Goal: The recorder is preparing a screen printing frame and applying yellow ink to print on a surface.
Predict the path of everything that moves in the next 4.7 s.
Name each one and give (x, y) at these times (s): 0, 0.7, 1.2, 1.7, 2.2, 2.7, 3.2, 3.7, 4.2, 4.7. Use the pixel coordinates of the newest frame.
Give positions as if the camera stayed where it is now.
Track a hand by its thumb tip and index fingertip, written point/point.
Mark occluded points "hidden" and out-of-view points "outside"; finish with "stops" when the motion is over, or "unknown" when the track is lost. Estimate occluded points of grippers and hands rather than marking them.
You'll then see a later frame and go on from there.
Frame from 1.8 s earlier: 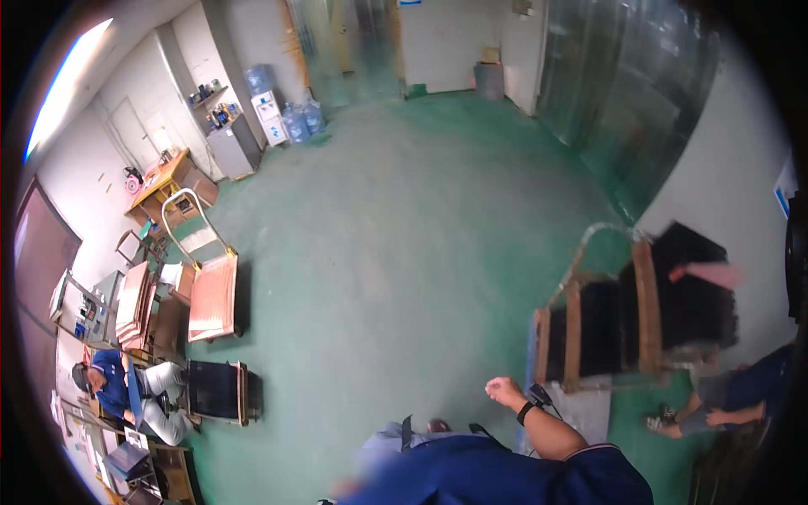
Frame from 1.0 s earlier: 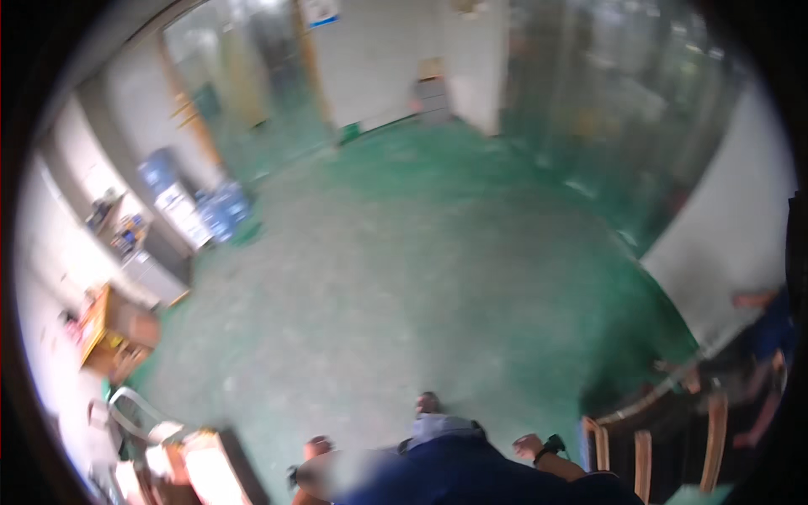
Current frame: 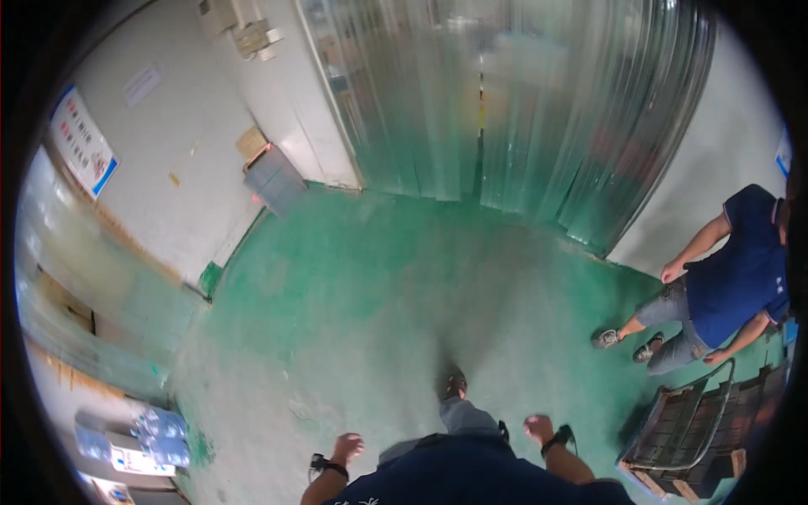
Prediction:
clear plastic strip curtain: (505, 107) (505, 107) (479, 90) (587, 97) (621, 117) (606, 156) (595, 184) (594, 161) (595, 149) (597, 151)
slotted metal rack frame: hidden hidden hidden (533, 122) (533, 122) (525, 149) (522, 149) (521, 146) (522, 149) (520, 131)
left hand: (355, 435)/(357, 437) (397, 258)/(399, 258) (472, 131)/(470, 125) (445, 105)/(434, 98) (516, 130)/(514, 130) (522, 145)/(514, 145) (518, 142)/(512, 144) (518, 142)/(513, 142) (509, 140)/(510, 141) (508, 127)/(506, 130)
right hand: (524, 421)/(524, 424) (487, 153)/(494, 140) (498, 97)/(506, 84) (597, 87)/(605, 74) (641, 101)/(649, 89) (612, 142)/(622, 124) (560, 181)/(579, 174) (572, 167)/(587, 168) (588, 159)/(599, 163) (596, 164)/(609, 167)

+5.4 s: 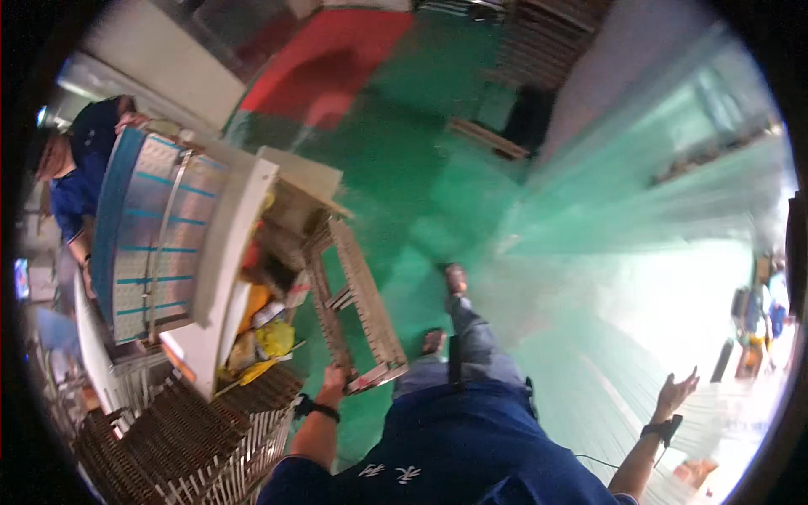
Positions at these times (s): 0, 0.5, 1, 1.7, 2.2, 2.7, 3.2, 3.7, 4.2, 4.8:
clear plastic strip curtain: (656, 252) (661, 501) outside hidden hidden hidden hidden hidden hidden hidden
slotted metal rack frame: (346, 303) (429, 341) (600, 322) (739, 324) (772, 288) (777, 235) (761, 160) (735, 94) (698, 44) outside
slotted metal rack frame: (357, 303) (436, 342) (587, 327) (732, 335) (770, 291) (777, 238) (762, 163) (736, 96) (707, 49) (674, 8)
left hand: (349, 371)/(349, 368) (397, 371)/(394, 376) (563, 325)/(563, 329) (716, 325)/(713, 326) (749, 292)/(748, 289) (758, 242)/(756, 237) (751, 183)/(747, 178) (732, 118)/(729, 115) (704, 66)/(701, 66) (661, 13)/(660, 16)

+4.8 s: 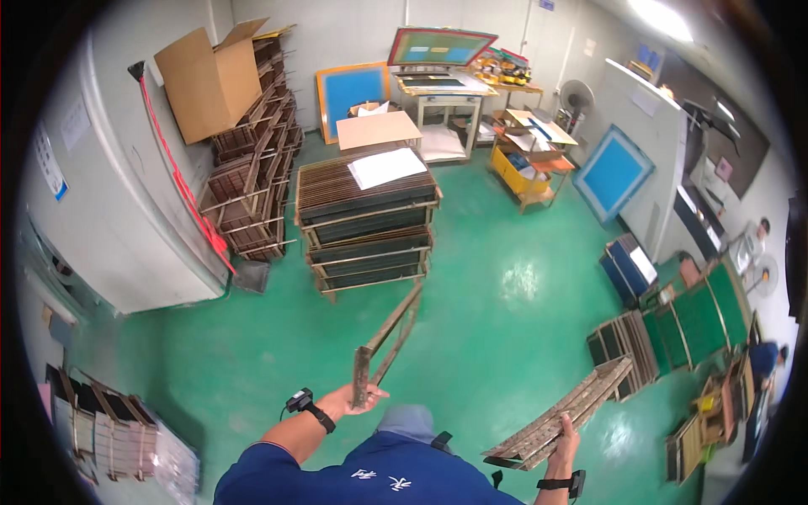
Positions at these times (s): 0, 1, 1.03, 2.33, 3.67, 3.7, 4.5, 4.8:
slotted metal rack frame: (389, 335) (387, 124) (384, 125) (370, 135) stops
slotted metal rack frame: (564, 414) (549, 236) (548, 233) (472, 117) (447, 181) (447, 184) (430, 202) (433, 199)
left hand: (380, 390)/(387, 395) (392, 148)/(386, 149) (390, 147)/(383, 149) (435, 110)/(446, 121) (447, 182)/(445, 184) (446, 185)/(444, 188) (436, 205)/(428, 207) (439, 209)/(436, 209)
right hand: (567, 416)/(563, 417) (561, 252)/(564, 260) (561, 248)/(563, 256) (491, 129)/(493, 129) (513, 134)/(509, 134) (511, 134)/(507, 134) (505, 135)/(501, 136) (496, 129)/(496, 130)

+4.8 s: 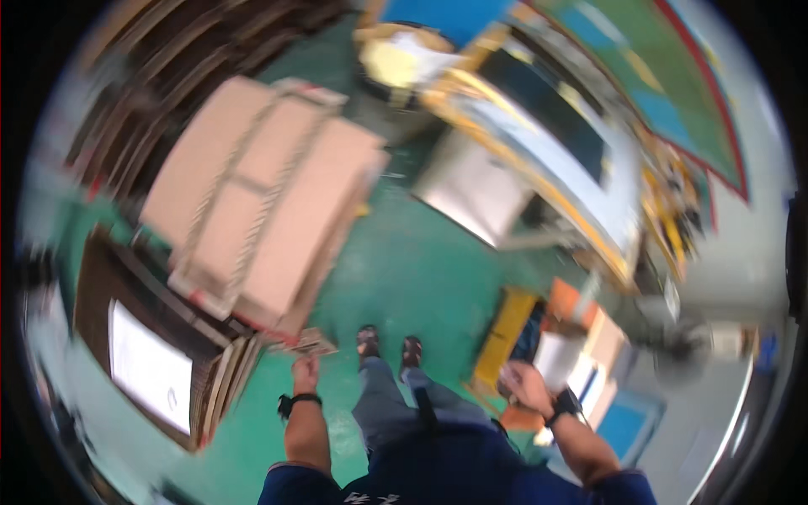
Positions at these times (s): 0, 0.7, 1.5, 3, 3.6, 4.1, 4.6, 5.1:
small glossy black panel: hidden (639, 356) (662, 349) (293, 110) (291, 108) (285, 109) (331, 77) hidden
left hand: (310, 358)/(306, 354) (366, 314)/(363, 304) (526, 284)/(526, 274) (283, 124)/(284, 130) (281, 119)/(284, 127) (275, 111)/(277, 130) (359, 102)/(360, 115) (596, 234)/(592, 234)
right hand: (508, 379)/(509, 376) (610, 373)/(627, 374) (637, 366)/(635, 360) (532, 190)/(532, 174) (533, 193)/(532, 176) (538, 193)/(537, 176) (545, 197)/(546, 191) (602, 236)/(579, 216)

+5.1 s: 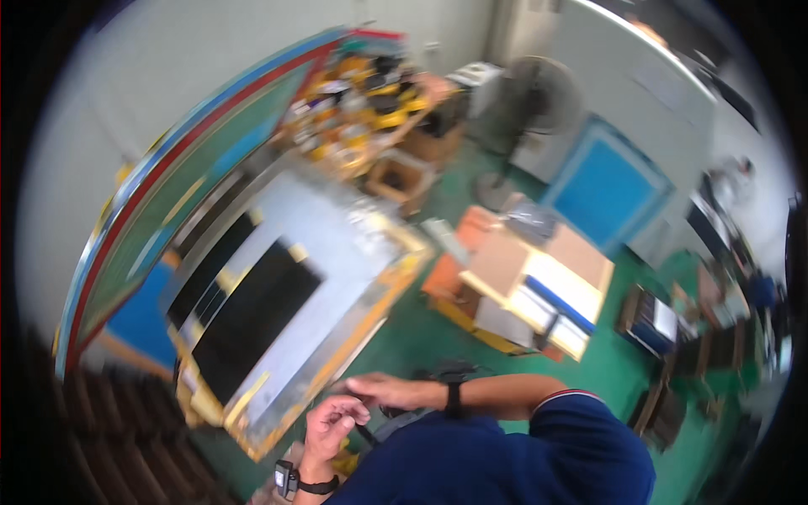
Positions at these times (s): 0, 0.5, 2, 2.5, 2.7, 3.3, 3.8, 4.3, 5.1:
metal squeegee with red blade: hidden hidden hidden hidden (286, 70) (286, 70) (286, 70) (286, 70) (271, 82)
left hand: (346, 415)/(348, 402) (502, 381)/(508, 374) (649, 277)/(643, 282) (625, 213)/(617, 215) (595, 194)/(586, 195) (458, 94)/(448, 96) (353, 58)/(348, 62) (330, 63)/(329, 66) (275, 84)/(270, 91)
right hand: (350, 384)/(333, 393) (528, 403)/(521, 390) (685, 275)/(667, 281) (673, 189)/(661, 201) (638, 184)/(629, 188) (580, 128)/(570, 129) (582, 68)/(569, 69) (533, 48)/(520, 58) (511, 47)/(501, 58)

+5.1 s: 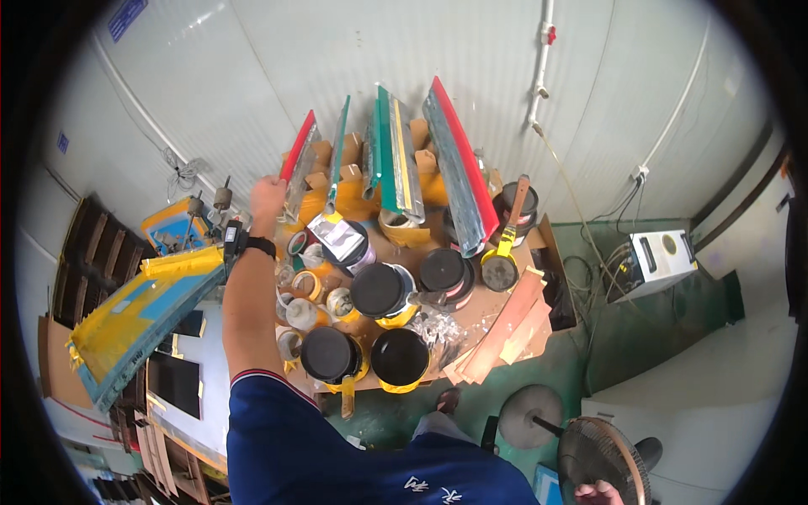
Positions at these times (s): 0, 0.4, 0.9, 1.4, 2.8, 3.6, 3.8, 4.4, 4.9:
metal squeegee with red blade: (299, 162) (291, 160) (230, 104) hidden hidden hidden hidden outside (92, 436)
left hand: (286, 180)/(281, 185) (275, 176)/(267, 181) (189, 165)/(194, 169) unknown
right hand: outside/(601, 482) outside/(593, 483) outside unknown

